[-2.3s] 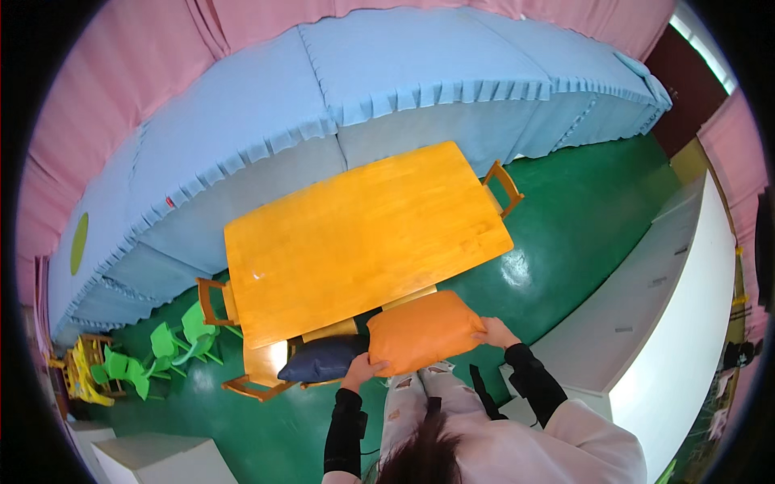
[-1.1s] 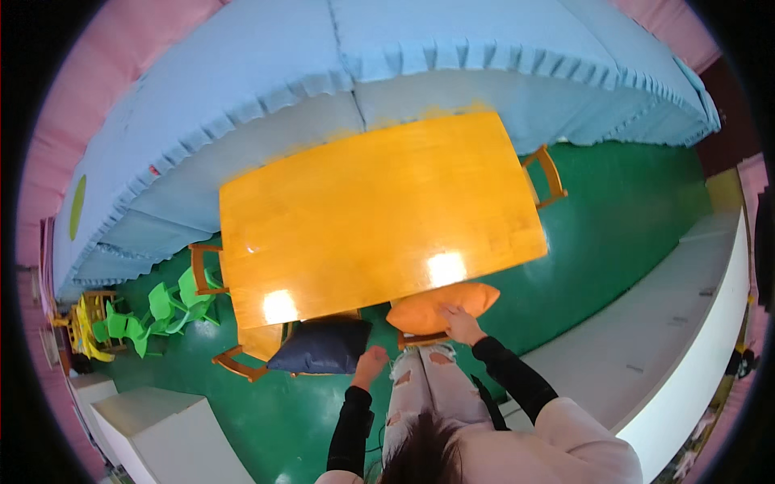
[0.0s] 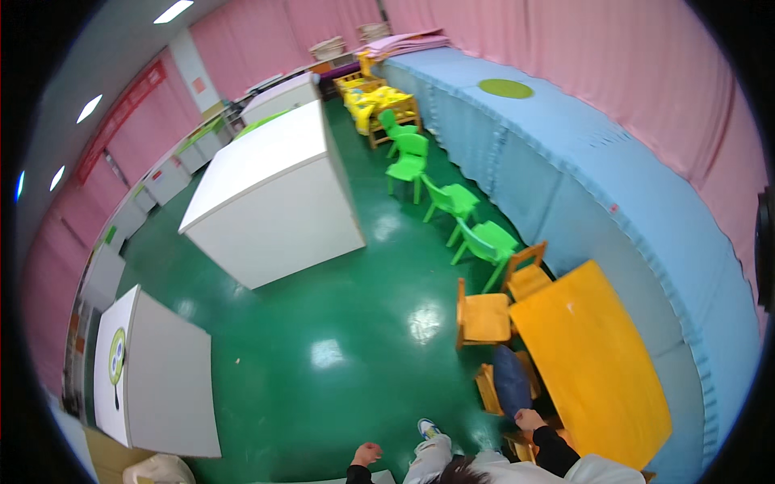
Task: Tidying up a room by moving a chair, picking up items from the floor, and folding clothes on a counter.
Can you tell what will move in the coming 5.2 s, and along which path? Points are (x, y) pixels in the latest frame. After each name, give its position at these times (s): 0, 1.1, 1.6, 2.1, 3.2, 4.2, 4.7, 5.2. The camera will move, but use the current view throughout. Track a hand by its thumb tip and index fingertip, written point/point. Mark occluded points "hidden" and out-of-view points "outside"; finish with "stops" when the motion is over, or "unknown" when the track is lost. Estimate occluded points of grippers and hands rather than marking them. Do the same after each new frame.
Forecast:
left hand: (379, 448)/(379, 447) (264, 403)/(269, 403) (204, 343)/(205, 344) (182, 301)/(183, 302) (165, 252)/(167, 254) (165, 242)/(166, 242) (161, 241)/(162, 242) (156, 230)/(157, 231)
right hand: (516, 421)/(515, 419) (294, 292)/(295, 293) (222, 275)/(223, 276) (192, 264)/(193, 265) (170, 233)/(171, 233) (163, 200)/(163, 201) (140, 175)/(140, 175) (137, 177)/(138, 176)

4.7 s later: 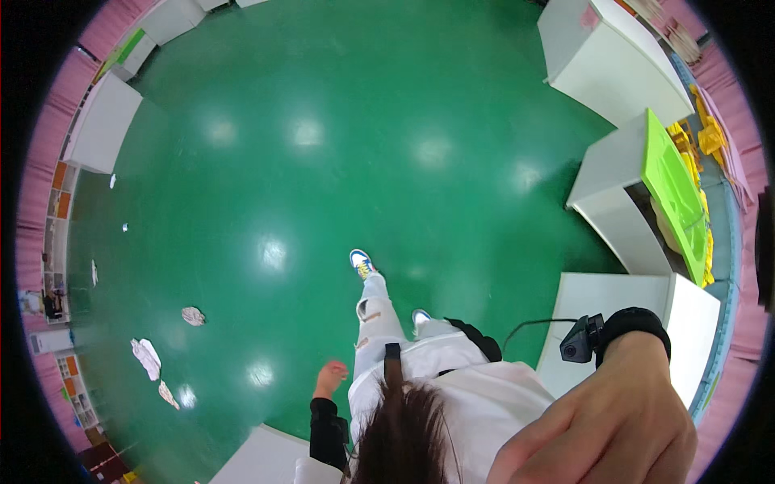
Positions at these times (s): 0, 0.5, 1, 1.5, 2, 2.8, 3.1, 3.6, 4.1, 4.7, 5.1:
left hand: (340, 367)/(342, 365) (272, 250)/(275, 249) (259, 183)/(261, 183) (233, 157)/(235, 158) (214, 139)/(216, 139) (229, 130)/(233, 131) (228, 127)/(232, 128) (230, 123)/(233, 125) (231, 126)/(235, 127) (240, 137)/(245, 137) (245, 136)/(246, 141)

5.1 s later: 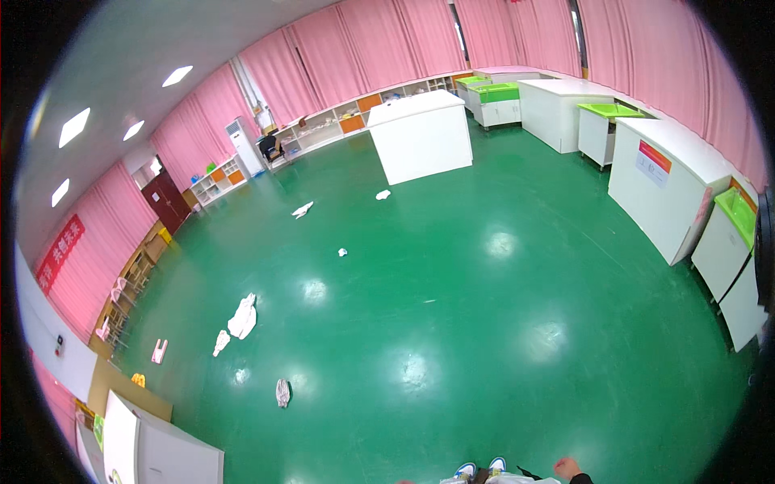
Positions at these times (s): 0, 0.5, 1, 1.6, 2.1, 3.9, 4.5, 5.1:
left hand: outside outside outside outside outside outside (384, 472)/(388, 473) (341, 422)/(344, 423)
right hand: (554, 468)/(555, 468) (552, 471)/(551, 469) (553, 479)/(553, 475) (550, 476)/(550, 474) (550, 479)/(551, 476) (544, 480)/(546, 480) (534, 461)/(536, 458) (471, 368)/(473, 368)

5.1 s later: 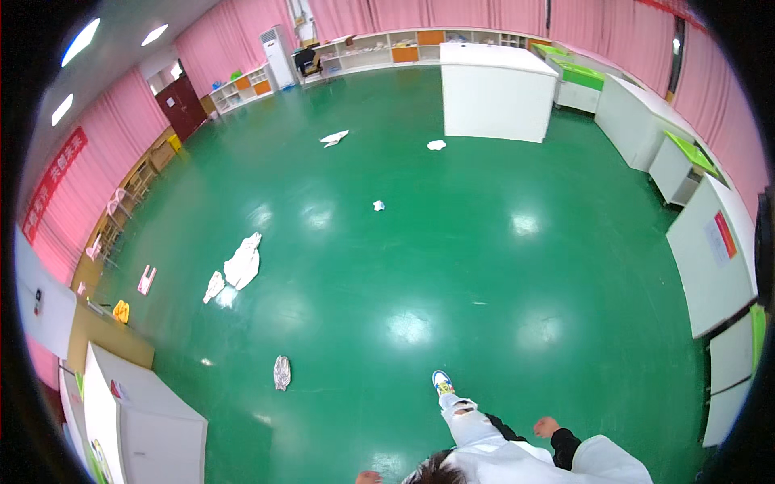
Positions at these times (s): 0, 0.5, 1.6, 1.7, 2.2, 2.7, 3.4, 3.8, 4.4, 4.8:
white garment: (243, 263) (243, 263) (243, 263) (243, 263) (243, 263) (243, 263) (242, 259) (222, 228) (238, 205) (255, 177)
left hand: (376, 471)/(378, 471) (342, 429)/(342, 425) (243, 312)/(246, 313) (238, 307)/(241, 307) (208, 290)/(210, 291) (228, 285)/(228, 285) (233, 281)/(232, 280) (206, 241)/(206, 242) (211, 217)/(214, 219) (232, 183)/(239, 181)
right hand: (533, 431)/(534, 430) (474, 329)/(476, 331) (320, 231)/(323, 232) (303, 221)/(307, 222) (253, 221)/(253, 221) (252, 245)/(250, 243) (255, 252)/(254, 252) (240, 220)/(241, 220) (253, 204)/(253, 205) (270, 176)/(273, 177)

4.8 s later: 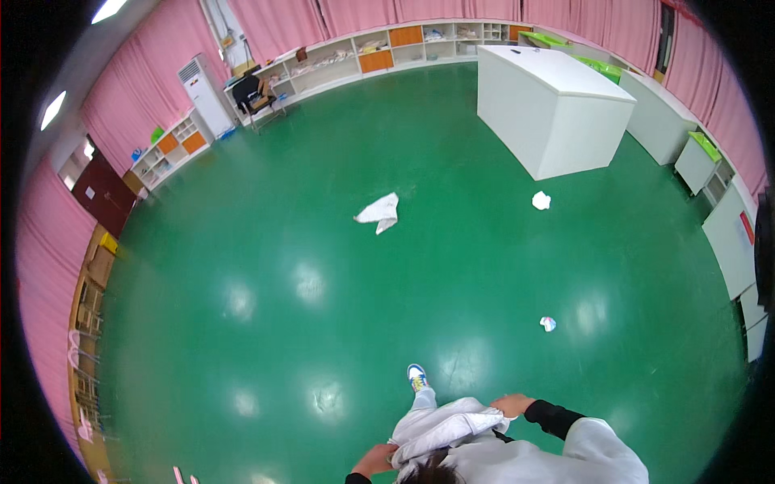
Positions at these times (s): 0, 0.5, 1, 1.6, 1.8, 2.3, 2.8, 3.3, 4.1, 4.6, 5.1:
white garment: (446, 427) (427, 265) (420, 169) (408, 117) (408, 113) (390, 123) (362, 172) (360, 244) (345, 168) (346, 101) (361, 75)
striped garment: (380, 212) (380, 212) (380, 212) (380, 212) (380, 212) (380, 212) (380, 212) (387, 209) (381, 124) (381, 85) (373, 81)
left hand: (397, 463)/(402, 448) (392, 281)/(387, 274) (409, 172)/(404, 171) (407, 119)/(403, 117) (401, 111)/(400, 109) (388, 122)/(385, 123) (359, 171)/(353, 172) (359, 243)/(353, 246) (342, 165)/(338, 166) (340, 97)/(337, 97) (362, 74)/(358, 74)
right hand: (498, 415)/(493, 410) (475, 261)/(475, 255) (430, 154)/(434, 154) (414, 114)/(414, 112) (418, 102)/(409, 91) (399, 116)/(393, 117) (406, 140)/(400, 137) (398, 214)/(396, 208) (384, 115)/(383, 114) (384, 78)/(382, 77) (363, 73)/(365, 73)

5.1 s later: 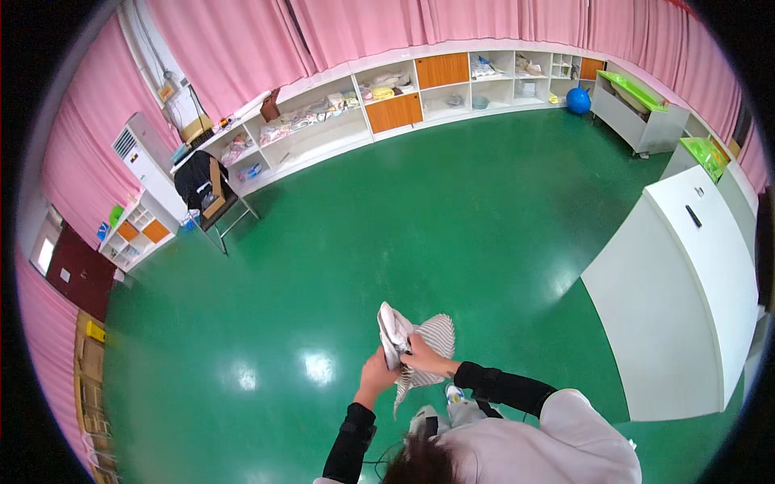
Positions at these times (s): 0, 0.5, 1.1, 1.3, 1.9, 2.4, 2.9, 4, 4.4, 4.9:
white garment: (392, 333) (402, 242) (393, 177) (383, 169) (351, 137) (330, 128) (305, 125) stops
striped garment: (427, 351) (409, 258) (390, 164) (385, 151) (349, 123) (329, 114) (303, 113) hidden hidden hidden
left hand: (400, 366)/(386, 355) (394, 253)/(389, 244) (383, 163)/(385, 158) (377, 151)/(377, 146) (343, 126)/(346, 122) (322, 119)/(324, 115) (297, 115)/(299, 112) (289, 121)/(290, 120) (276, 111)/(278, 110) (266, 107)/(264, 108)
right hand: (403, 355)/(405, 342) (395, 241)/(394, 242) (394, 163)/(387, 153) (385, 152)/(379, 148) (354, 124)/(350, 120) (331, 111)/(328, 108) (306, 112)/(304, 109) (304, 108)/(305, 108) (292, 107)/(292, 107) (277, 99)/(279, 98)

